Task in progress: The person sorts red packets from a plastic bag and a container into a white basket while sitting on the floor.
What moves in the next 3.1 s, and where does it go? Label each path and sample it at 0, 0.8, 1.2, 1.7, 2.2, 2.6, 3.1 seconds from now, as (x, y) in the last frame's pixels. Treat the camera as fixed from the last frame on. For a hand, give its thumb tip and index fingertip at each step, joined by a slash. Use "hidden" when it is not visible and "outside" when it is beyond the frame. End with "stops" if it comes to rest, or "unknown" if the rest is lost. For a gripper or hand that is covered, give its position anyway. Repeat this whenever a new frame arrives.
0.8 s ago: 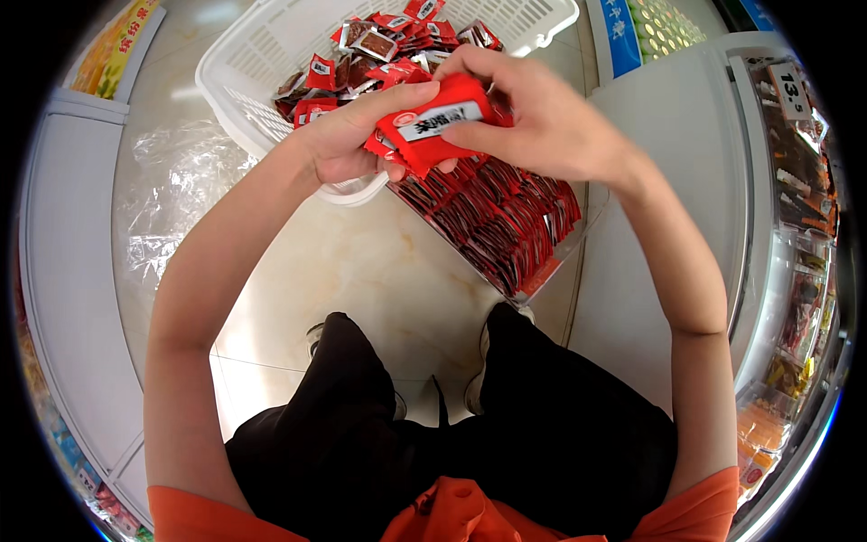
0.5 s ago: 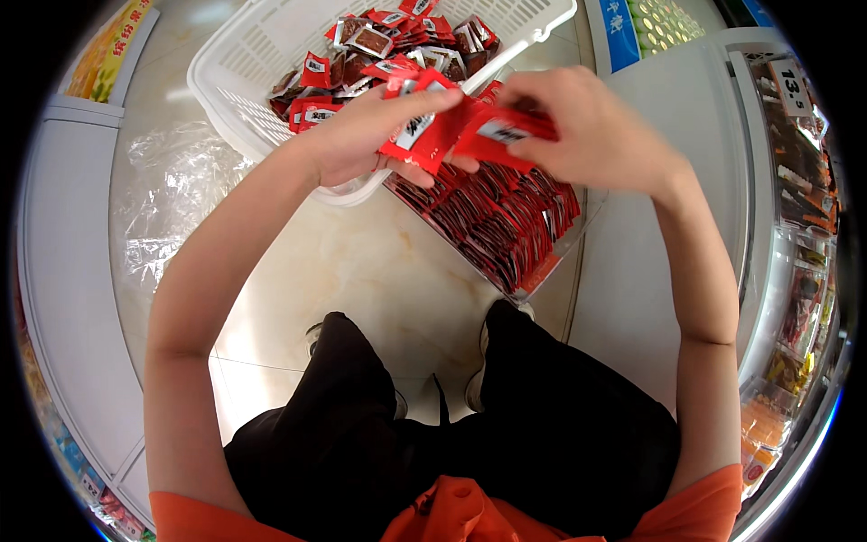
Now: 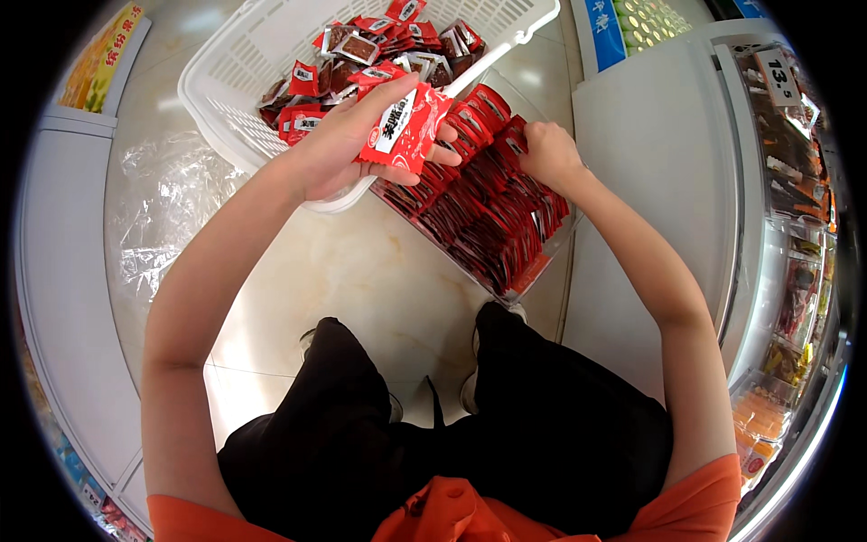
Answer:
small stack of red snack packets: (404, 127) (409, 135) (407, 140) (416, 156) (508, 182) (505, 149) (502, 152)
left hand: (407, 66)/(445, 110) (415, 68)/(454, 119) (390, 54)/(441, 112) (466, 135)/(455, 163) (439, 103)/(458, 135) (384, 65)/(410, 84) (355, 106)/(348, 100)
right hand: (530, 151)/(533, 148) (441, 132)/(444, 109) (439, 168)/(434, 106) (441, 156)/(418, 115) (525, 186)/(535, 179) (519, 154)/(525, 151) (511, 154)/(517, 140)

